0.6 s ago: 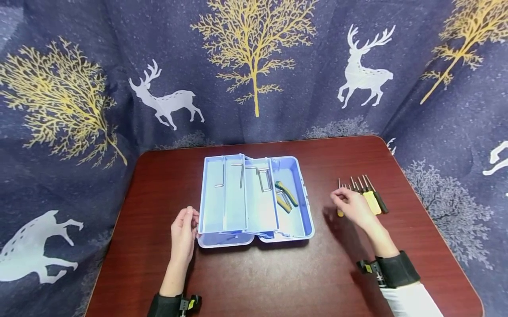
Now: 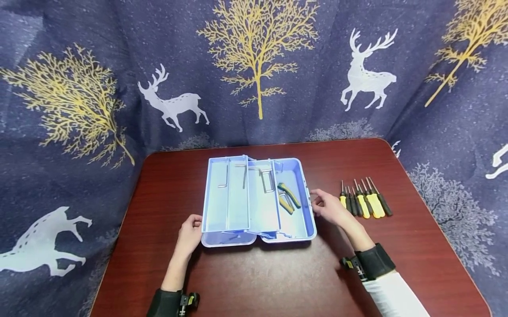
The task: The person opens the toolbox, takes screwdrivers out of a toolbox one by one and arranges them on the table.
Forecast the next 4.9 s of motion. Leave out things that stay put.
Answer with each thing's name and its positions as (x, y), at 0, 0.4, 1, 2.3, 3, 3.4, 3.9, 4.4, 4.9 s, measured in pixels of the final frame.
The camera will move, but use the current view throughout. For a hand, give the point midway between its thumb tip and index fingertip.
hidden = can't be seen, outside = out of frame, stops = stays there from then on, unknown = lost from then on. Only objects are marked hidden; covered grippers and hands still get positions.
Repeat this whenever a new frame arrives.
blue plastic toolbox with white lid and pink handle: (259, 202) (258, 201) (258, 199) (266, 196) (267, 196) (271, 197) (274, 198) (277, 200) (279, 201)
left hand: (202, 222) (201, 223) (200, 207) (221, 196) (227, 189) (241, 190) (257, 190) (266, 192) (271, 193)
right hand: (310, 200) (309, 197) (307, 197) (308, 198) (299, 199) (305, 199) (311, 189) (309, 187) (304, 188)

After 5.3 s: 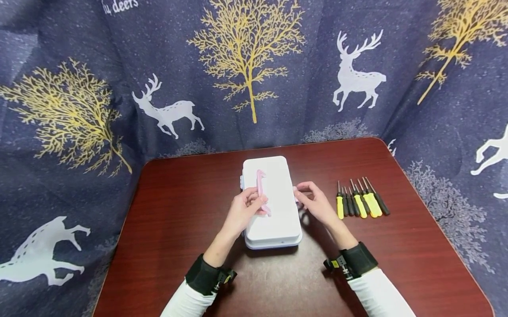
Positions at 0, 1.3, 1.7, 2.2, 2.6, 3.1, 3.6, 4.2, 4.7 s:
blue plastic toolbox with white lid and pink handle: (271, 203) (271, 202) (271, 202) (271, 202) (271, 202) (271, 202) (270, 199) (265, 193) (265, 185)
left hand: (265, 195) (265, 195) (264, 194) (276, 207) (279, 213) (264, 225) (257, 225) (244, 204) (221, 186)
right hand: (295, 190) (295, 193) (294, 194) (294, 195) (294, 195) (294, 189) (287, 166) (288, 169) (295, 182)

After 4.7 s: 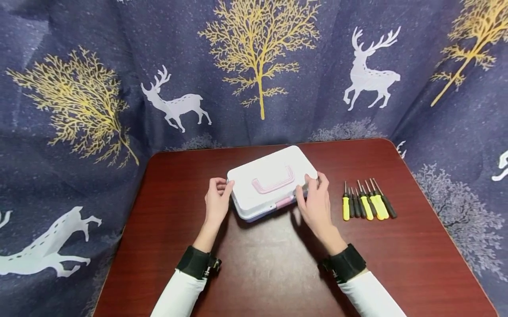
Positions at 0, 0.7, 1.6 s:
blue plastic toolbox with white lid and pink handle: (272, 183) (275, 184) (270, 156)
left hand: (228, 183) (238, 201) (235, 165)
right hand: (303, 182) (312, 191) (302, 166)

